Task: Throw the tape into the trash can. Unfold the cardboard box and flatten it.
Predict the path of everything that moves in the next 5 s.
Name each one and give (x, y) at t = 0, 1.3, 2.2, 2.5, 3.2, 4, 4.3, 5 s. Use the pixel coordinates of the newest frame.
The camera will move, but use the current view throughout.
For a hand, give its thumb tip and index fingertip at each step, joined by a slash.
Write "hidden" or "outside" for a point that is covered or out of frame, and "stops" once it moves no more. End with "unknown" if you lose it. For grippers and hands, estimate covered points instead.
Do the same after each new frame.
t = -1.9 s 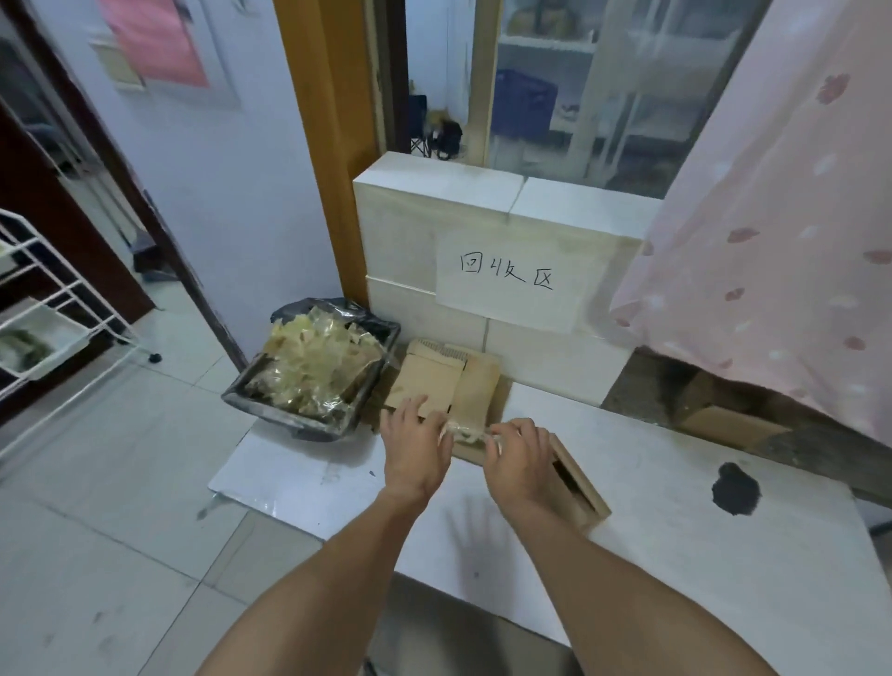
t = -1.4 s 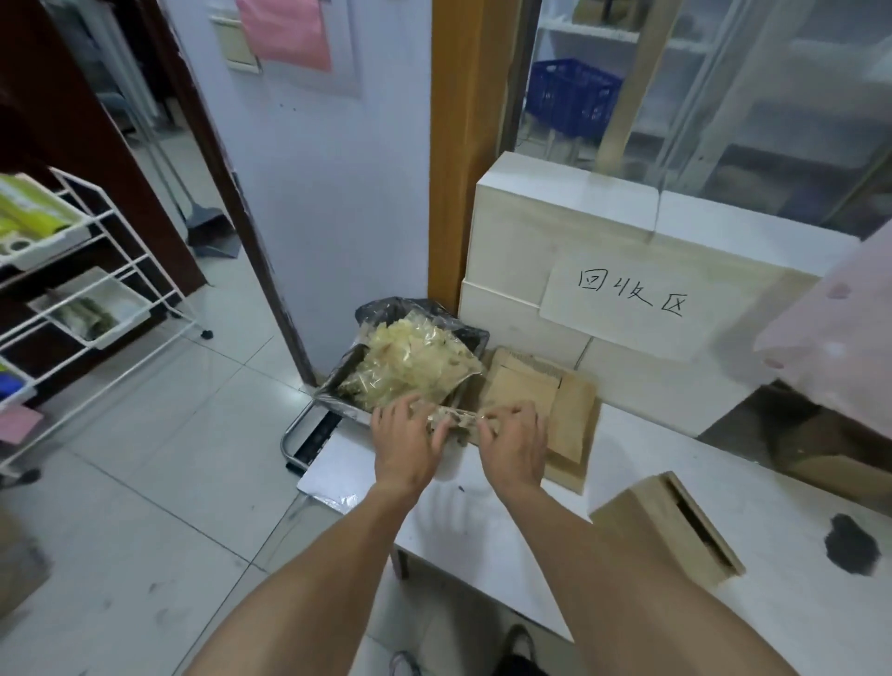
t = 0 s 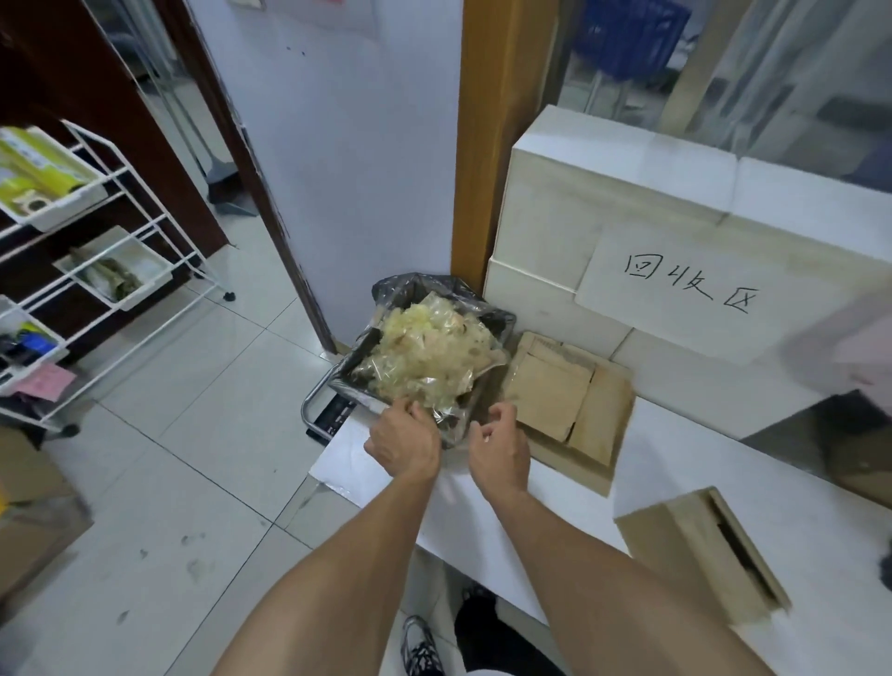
small brown cardboard box: (704, 555) (766, 557) (786, 541) (786, 562) (771, 633) (729, 640) (732, 638) (600, 602)
left hand: (411, 405)/(414, 401) (828, 568)/(810, 515) (798, 566)/(793, 507) (797, 582)/(802, 539) (841, 658)/(801, 639) outside/(764, 615) outside/(760, 603) (631, 650)/(580, 580)
right hand: (476, 423)/(488, 412) (877, 599)/(878, 594) outside (883, 637)/outside (830, 665)/(835, 654) outside/(814, 642) outside/(809, 636) (620, 675)/(659, 608)

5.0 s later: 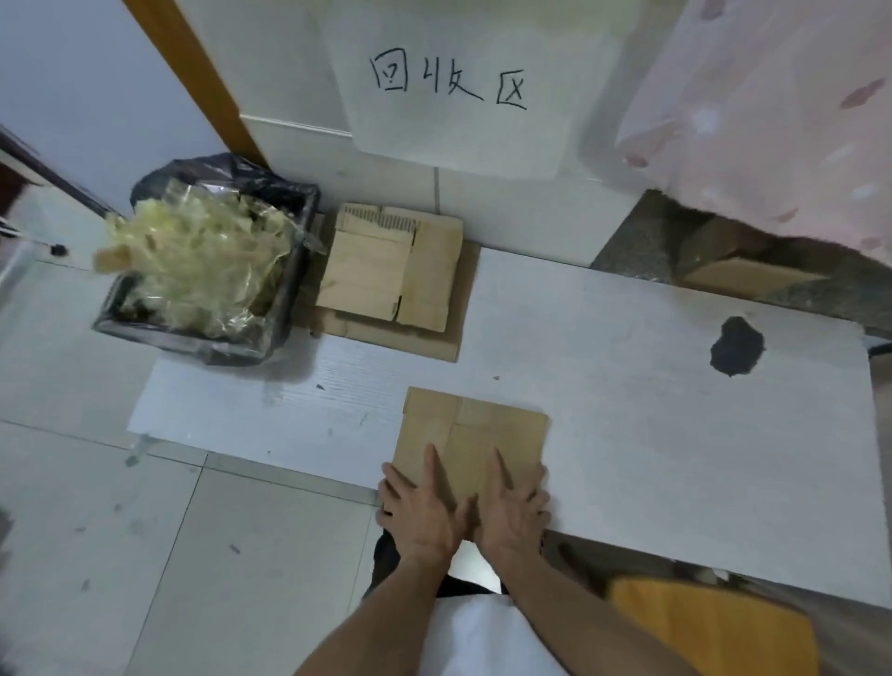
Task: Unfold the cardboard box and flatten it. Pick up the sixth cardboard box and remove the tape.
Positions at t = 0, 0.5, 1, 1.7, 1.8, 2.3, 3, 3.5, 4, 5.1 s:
small brown cardboard box: (470, 453) (426, 390) (439, 368) (463, 386) (450, 370) (389, 267) (383, 268) (389, 265) (379, 261) (379, 261)
left hand: (473, 491)/(425, 446) (421, 428)/(383, 388) (417, 400)/(397, 373) (428, 436)/(421, 409) (420, 423)/(413, 397) (362, 297)/(360, 281) (380, 307)/(357, 268) (394, 314)/(396, 291) (475, 342)/(464, 304) (756, 316)/(751, 269)
right hand: (469, 514)/(500, 448) (430, 445)/(466, 391) (418, 439)/(482, 373) (457, 427)/(518, 394) (446, 412)/(505, 379) (390, 296)/(436, 270) (384, 303)/(405, 273) (394, 332)/(406, 299) (480, 348)/(502, 331) (764, 324)/(820, 296)

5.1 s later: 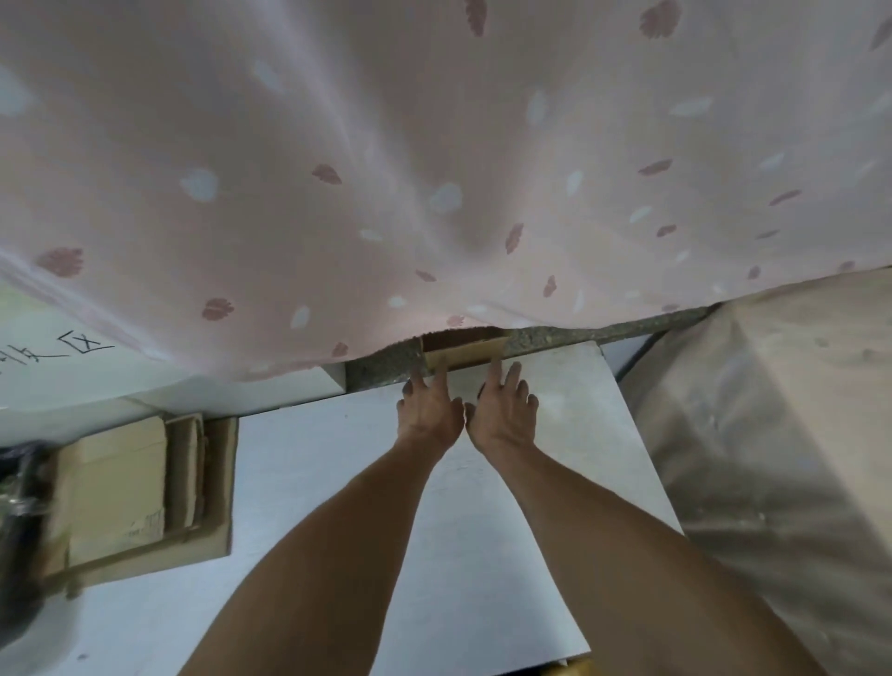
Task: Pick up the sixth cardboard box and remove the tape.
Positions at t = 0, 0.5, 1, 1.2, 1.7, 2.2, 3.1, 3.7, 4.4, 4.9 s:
small brown cardboard box: (463, 347) (465, 354) (460, 359) (443, 365) (319, 543) (283, 645) (309, 538) (308, 535) (285, 530) (283, 563)
strip of clear packing tape: hidden hidden hidden hidden hidden hidden hidden hidden (256, 541) (261, 571)
left hand: (460, 398)/(440, 357) (458, 339)/(451, 358) (430, 351)/(443, 356) (414, 375)/(426, 360) (271, 620)/(282, 583) outside/(206, 626) (226, 562)/(223, 579) (254, 557)/(242, 538) (208, 539)/(207, 537) (214, 566)/(208, 568)
right hand: (467, 403)/(501, 358) (479, 342)/(478, 339) (478, 341)/(480, 338) (454, 357)/(492, 340) (306, 612)/(359, 575) (304, 640)/(354, 641) (336, 541)/(366, 546) (288, 553)/(345, 522) (273, 532)/(309, 532) (306, 553)/(316, 553)

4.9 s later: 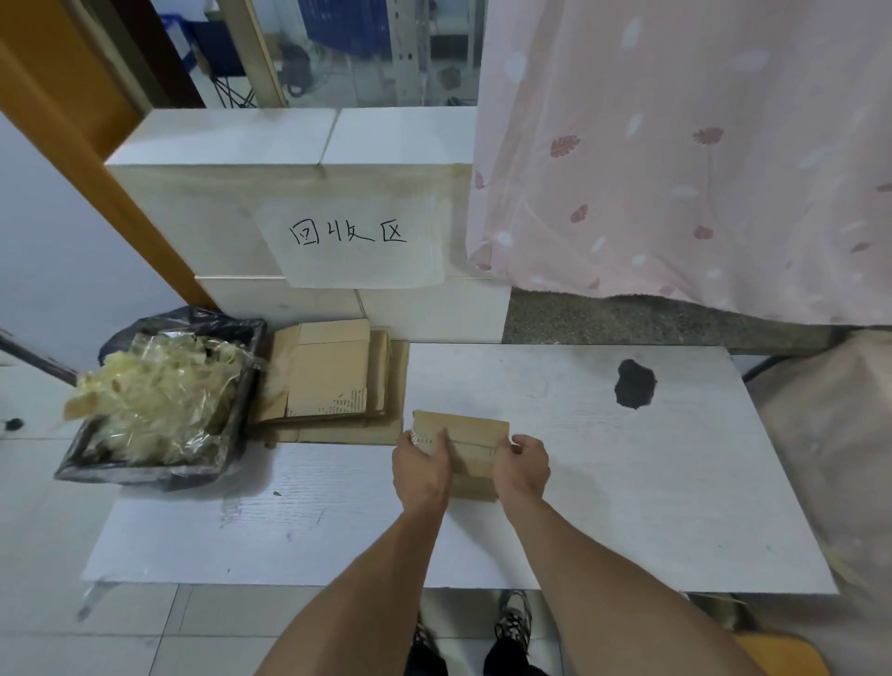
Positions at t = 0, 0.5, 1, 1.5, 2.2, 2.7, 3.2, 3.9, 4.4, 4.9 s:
small brown cardboard box: (466, 452) (454, 453) (444, 439) (463, 411) (465, 410) (466, 408) (470, 406) stops
strip of clear packing tape: (467, 443) (459, 448) (458, 432) (440, 437) hidden hidden hidden hidden hidden hidden
left hand: (439, 427)/(417, 435) (414, 428)/(395, 435) (415, 426)/(388, 448) (430, 451)/(404, 410) (462, 459)/(432, 435) (459, 452)/(441, 443) (464, 464)/(443, 445) (471, 462)/(430, 423) stops
right hand: (506, 437)/(510, 441) (502, 449)/(495, 447) (482, 419)/(477, 421) (447, 431)/(452, 417) (435, 438)/(437, 438) (443, 436)/(443, 444) (449, 440)/(445, 445) (448, 437)/(453, 449) (450, 433)/(448, 444) (451, 435)/(449, 437)

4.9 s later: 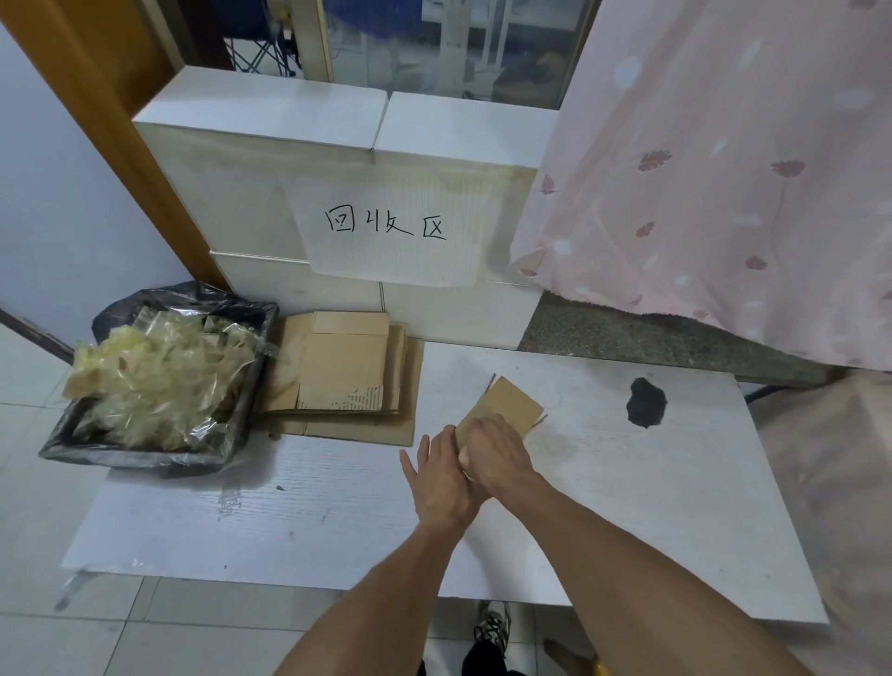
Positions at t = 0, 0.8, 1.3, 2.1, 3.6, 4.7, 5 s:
small brown cardboard box: (500, 413) (506, 413) (511, 408) (495, 417) (514, 447) (525, 476) (553, 484)
strip of clear packing tape: hidden hidden hidden (496, 400) (491, 424) (430, 440) (396, 456)
left hand: (496, 473)/(453, 425) (500, 469)/(467, 433) (489, 457)/(464, 425) (506, 443)/(492, 388) (541, 450)/(535, 411) (400, 429)/(395, 414) (374, 466)/(364, 443)
right hand: (475, 444)/(473, 446) (473, 447)/(461, 430) (484, 442)/(473, 423) (530, 425)/(521, 398) (541, 479)/(547, 420) (547, 481)/(536, 425) (578, 498)/(576, 440)

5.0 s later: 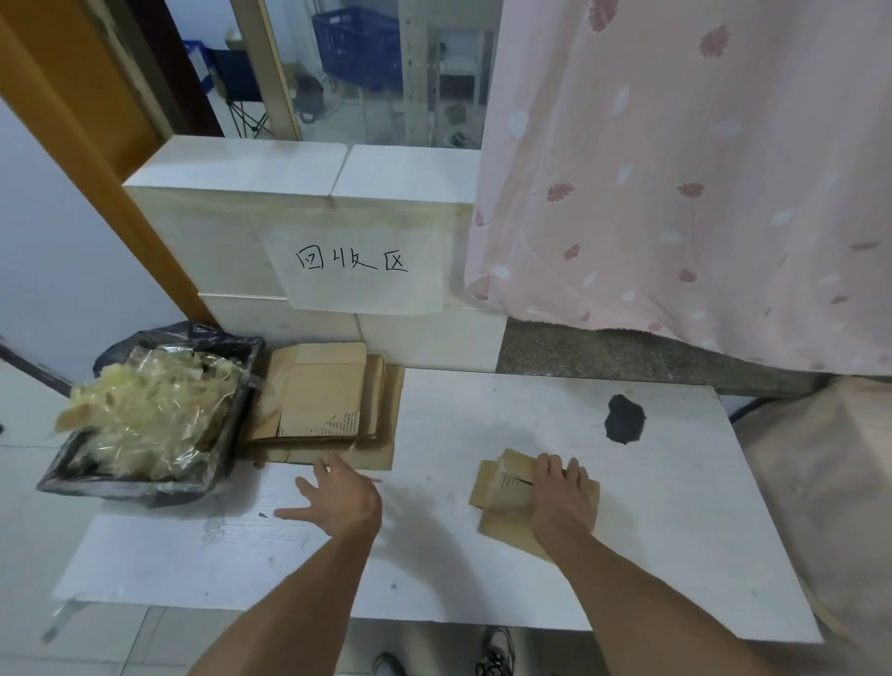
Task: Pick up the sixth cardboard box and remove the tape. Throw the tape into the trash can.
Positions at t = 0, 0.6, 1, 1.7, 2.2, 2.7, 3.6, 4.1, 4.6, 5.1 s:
small brown cardboard box: (524, 502) (485, 494) (511, 488) (511, 467) (511, 467) (511, 467) (511, 467) (511, 467) (511, 467) (528, 486)
strip of clear packing tape: (368, 478) (411, 468) (336, 471) (401, 460) (314, 435) (169, 434) (196, 401) hidden hidden hidden
left hand: (344, 487)/(337, 466) (409, 471)/(383, 476) (334, 472)/(323, 487) (421, 470)/(392, 462) (303, 465)/(302, 452) (178, 473)/(178, 470) (156, 444)/(158, 447) (162, 465)/(116, 473) (354, 439)/(340, 435) (522, 460)/(489, 439)
right hand: (544, 513)/(542, 457) (462, 509)/(452, 446) (482, 490)/(484, 438) (424, 435)/(415, 442) (314, 449)/(309, 449) (174, 453)/(156, 454) (205, 396)/(215, 390) (216, 450)/(215, 457) (410, 434)/(416, 420) (532, 463)/(558, 440)

